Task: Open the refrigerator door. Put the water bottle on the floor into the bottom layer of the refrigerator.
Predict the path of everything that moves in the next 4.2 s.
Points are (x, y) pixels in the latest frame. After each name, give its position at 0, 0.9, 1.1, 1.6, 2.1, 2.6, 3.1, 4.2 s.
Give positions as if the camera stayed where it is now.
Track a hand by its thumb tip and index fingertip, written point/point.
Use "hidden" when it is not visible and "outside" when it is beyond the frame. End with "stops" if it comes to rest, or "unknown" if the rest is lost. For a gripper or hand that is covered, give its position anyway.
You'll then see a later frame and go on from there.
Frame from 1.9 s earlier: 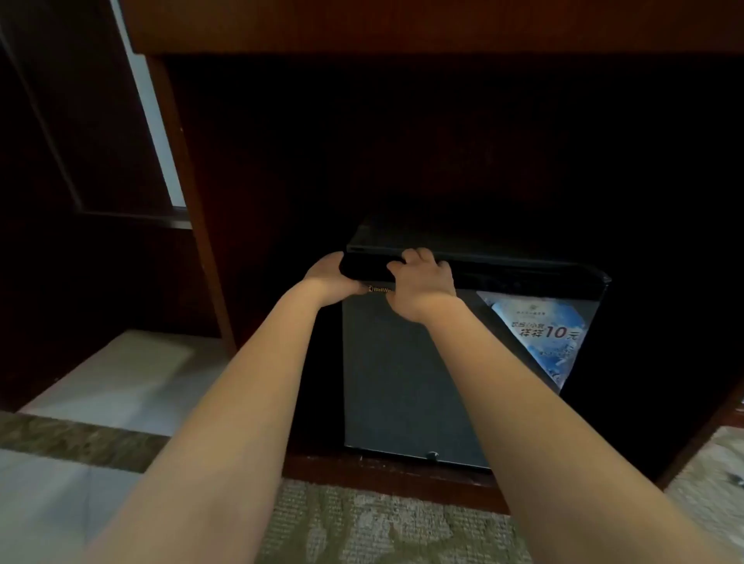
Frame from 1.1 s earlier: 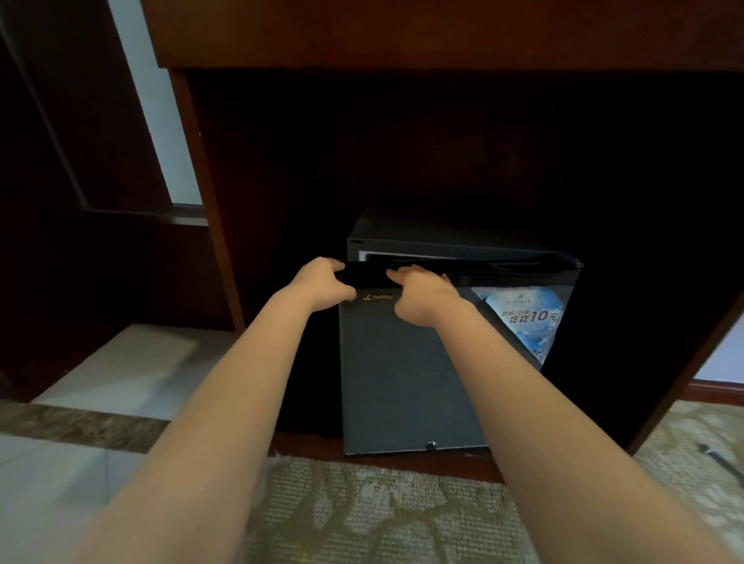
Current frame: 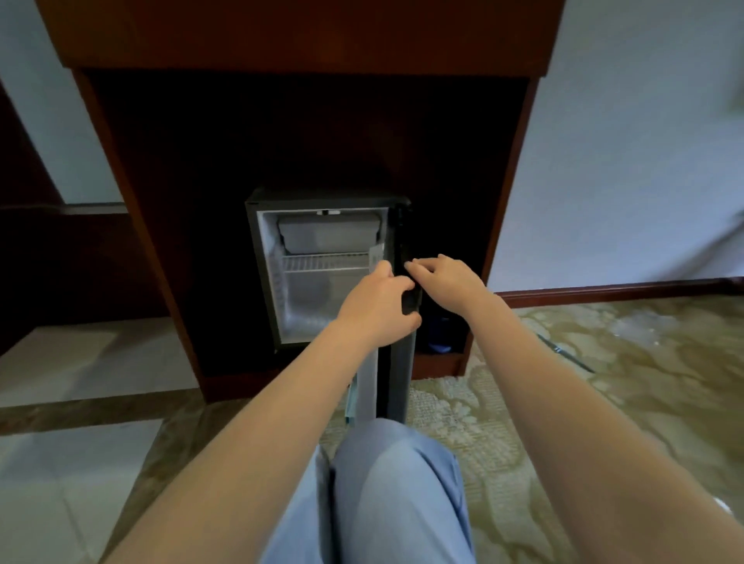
mini refrigerator door: (393, 343) (454, 316) (458, 304) (465, 290) stops
clear water bottle with white cap: hidden hidden hidden (708, 533) (708, 533) (688, 518) (648, 460) (647, 421)
clear water bottle with white cap: hidden hidden (711, 504) (711, 504) (711, 504) (711, 504) (711, 504) (696, 513)
left hand: (420, 308)/(413, 273) (510, 282)/(501, 261) (516, 302)/(505, 286) (582, 452)/(572, 443) (607, 503)/(590, 480) (604, 501)/(591, 480) (587, 507)/(565, 449) (604, 468)/(580, 432)
right hand: (408, 262)/(409, 262) (552, 266)/(567, 236) (552, 293)/(559, 270) (643, 486)/(652, 473) (688, 548)/(719, 544) (670, 541)/(671, 529) (611, 455)/(612, 447) (689, 509)/(736, 519)

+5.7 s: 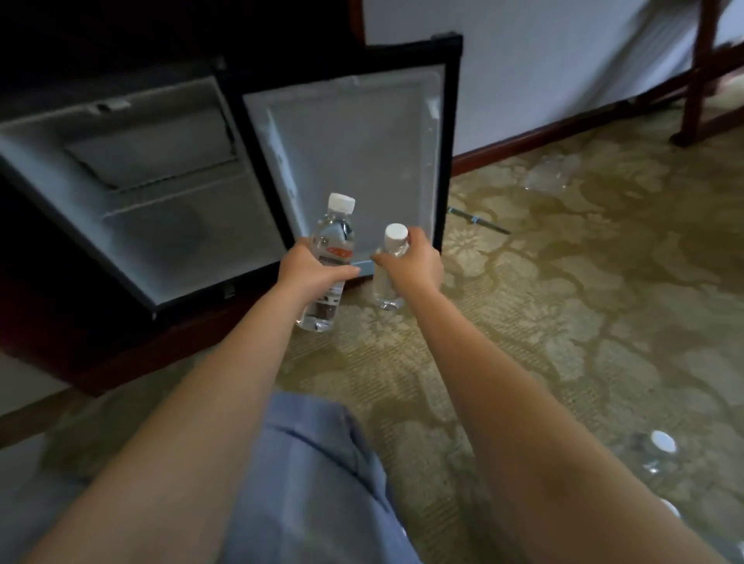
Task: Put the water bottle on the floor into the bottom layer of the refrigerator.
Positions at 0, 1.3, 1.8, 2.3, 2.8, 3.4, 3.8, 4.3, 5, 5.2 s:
clear water bottle with white cap: (329, 264) (96, 269) (126, 267) (124, 278) (107, 309) (103, 309) (105, 312) (123, 303) (167, 242) (158, 239)
clear water bottle with white cap: (391, 267) (141, 250) (144, 240) (140, 239) (149, 240) (142, 229) (134, 232) (134, 232) (134, 232) hidden
left hand: (361, 267)/(329, 246) (122, 265)/(93, 262) (148, 264)/(131, 264) (146, 278)/(124, 272) (130, 303)/(100, 300) (123, 306)/(91, 301) (125, 306)/(96, 305) (141, 289)/(124, 292) (133, 276)/(122, 279) (121, 276)/(95, 273)
right hand: (376, 251)/(399, 239) (139, 244)/(156, 226) (142, 240)/(152, 224) (142, 250)/(156, 224) (155, 257)/(180, 252) (145, 241)/(172, 230) (155, 247)/(173, 237) (154, 328)/(141, 309) (161, 272)/(174, 251) (155, 266)/(169, 245)

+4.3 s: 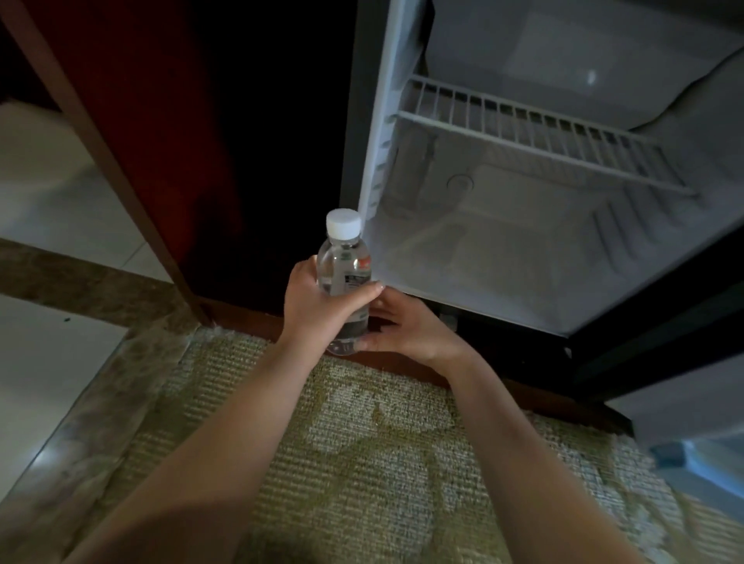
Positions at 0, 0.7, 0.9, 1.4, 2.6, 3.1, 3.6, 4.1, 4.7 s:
clear water bottle with white cap: (344, 281) (442, 212) (424, 193) (409, 181) (427, 185) stops
left hand: (386, 283)/(353, 261) (379, 242)/(355, 231) (359, 227)/(326, 195) (364, 230)/(339, 195) (533, 334)/(507, 337) unknown
right hand: (353, 348)/(350, 296) (402, 250)/(435, 228) (392, 229)/(426, 209) (383, 210)/(420, 196) (567, 349)/(559, 346) unknown

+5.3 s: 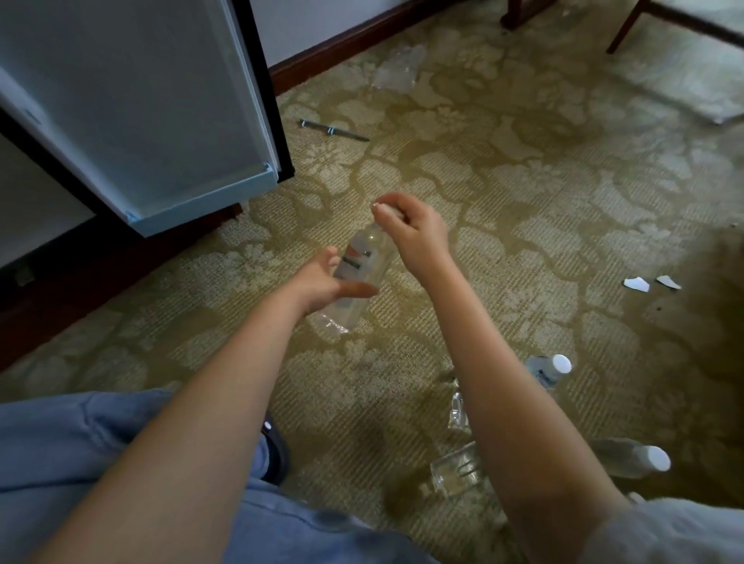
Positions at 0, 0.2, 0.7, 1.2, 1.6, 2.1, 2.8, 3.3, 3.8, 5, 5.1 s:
clear water bottle with white cap: (357, 270) (349, 284) (363, 305) (385, 318) (381, 317) (328, 279) outside outside outside outside outside
clear water bottle with white cap: (484, 367) (484, 367) (484, 367) (480, 368) (462, 363) (392, 297) outside outside outside outside outside
left hand: (393, 287)/(355, 251) (389, 296)/(375, 263) (396, 318)/(375, 297) (418, 336)/(385, 299) (412, 335)/(374, 297) (367, 282)/(332, 257) outside outside outside outside outside
right hand: (376, 204)/(372, 204) (361, 205)/(357, 207) (461, 281)/(460, 277) (467, 352)/(498, 341) (447, 361)/(472, 343) (380, 274)/(405, 258) (81, 148)/(128, 117) outside outside outside outside

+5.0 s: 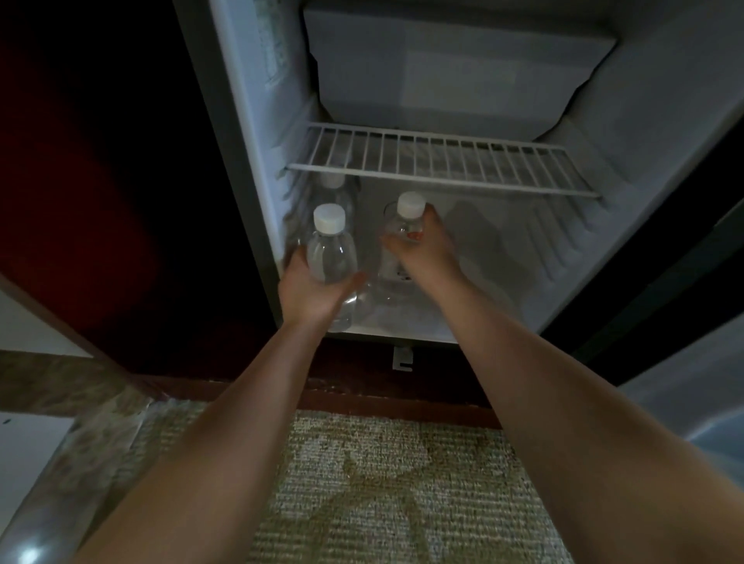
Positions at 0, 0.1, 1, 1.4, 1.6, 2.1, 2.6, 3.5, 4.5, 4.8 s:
clear water bottle with white cap: (332, 265) (334, 267) (330, 263) (330, 259) (330, 264) (332, 266) (387, 230) (368, 227) stops
clear water bottle with white cap: (402, 247) (402, 246) (395, 210) (382, 200) (381, 201) (386, 196) stops
left hand: (366, 272)/(321, 249) (368, 272)/(323, 250) (363, 279)/(319, 250) (361, 280)/(321, 252) (362, 280)/(319, 252) (368, 260)/(337, 254) (357, 254)/(327, 232) (339, 265)/(336, 264) (463, 361)/(399, 344) outside
right hand: (381, 229)/(402, 211) (377, 231)/(404, 211) (377, 242)/(414, 228) (374, 227)/(390, 218) (374, 232)/(390, 228) (334, 324)/(343, 279) (367, 267)/(391, 253) (367, 263)/(391, 256) (560, 377)/(533, 389) outside

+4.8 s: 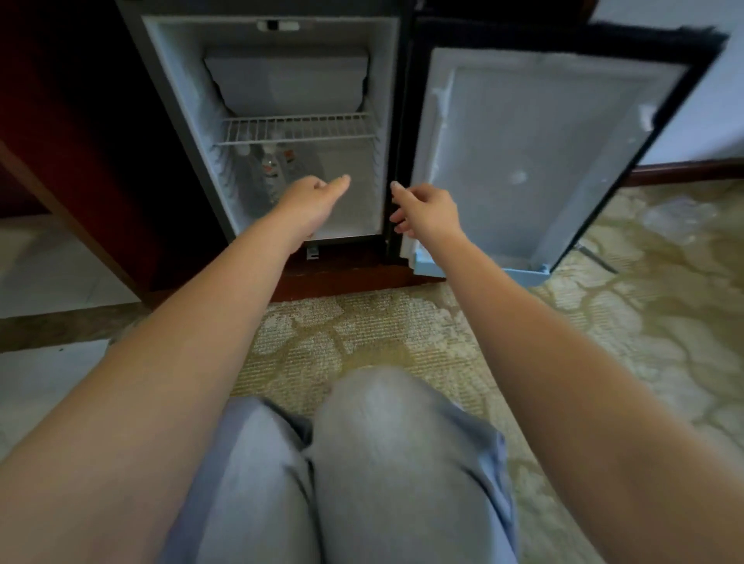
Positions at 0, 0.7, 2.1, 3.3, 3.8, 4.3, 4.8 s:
clear water bottle with white cap: hidden outside outside (662, 530) outside outside outside
left hand: (347, 172)/(336, 198) (732, 397)/(694, 412) outside/(622, 563) (612, 478)/(558, 438) outside/(625, 529) outside/(626, 553) outside/(606, 530)
right hand: (396, 182)/(395, 202) (724, 397)/(717, 406) outside (568, 540)/(552, 507) outside outside outside

